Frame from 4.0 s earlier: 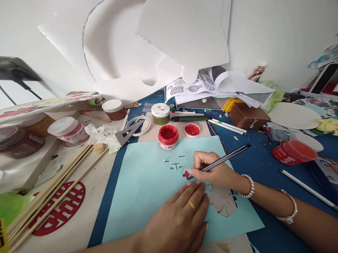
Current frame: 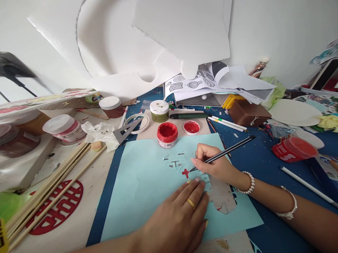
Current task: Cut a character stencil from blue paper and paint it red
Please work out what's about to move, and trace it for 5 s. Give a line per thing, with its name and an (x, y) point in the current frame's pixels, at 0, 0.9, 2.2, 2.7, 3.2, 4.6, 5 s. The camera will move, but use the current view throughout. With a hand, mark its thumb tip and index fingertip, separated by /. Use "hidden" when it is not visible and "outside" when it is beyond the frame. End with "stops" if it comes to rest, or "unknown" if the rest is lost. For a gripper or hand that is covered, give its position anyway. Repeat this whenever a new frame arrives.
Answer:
right hand: (192, 161)/(204, 164) (192, 165)/(203, 166) (191, 164)/(202, 164) (192, 163)/(202, 164) (191, 164)/(201, 165) (188, 167)/(199, 168) (188, 169)/(198, 169)

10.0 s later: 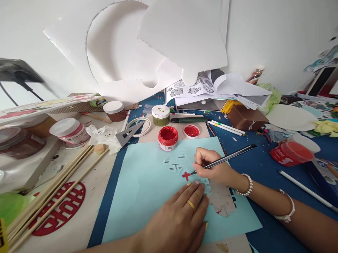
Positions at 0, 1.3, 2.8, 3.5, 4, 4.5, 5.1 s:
thin black paintbrush: (222, 160) (188, 109) (221, 151) (220, 158) stops
right hand: (194, 167)/(204, 167) (170, 119)/(178, 123) (189, 160)/(202, 165) (192, 164)/(206, 167) stops

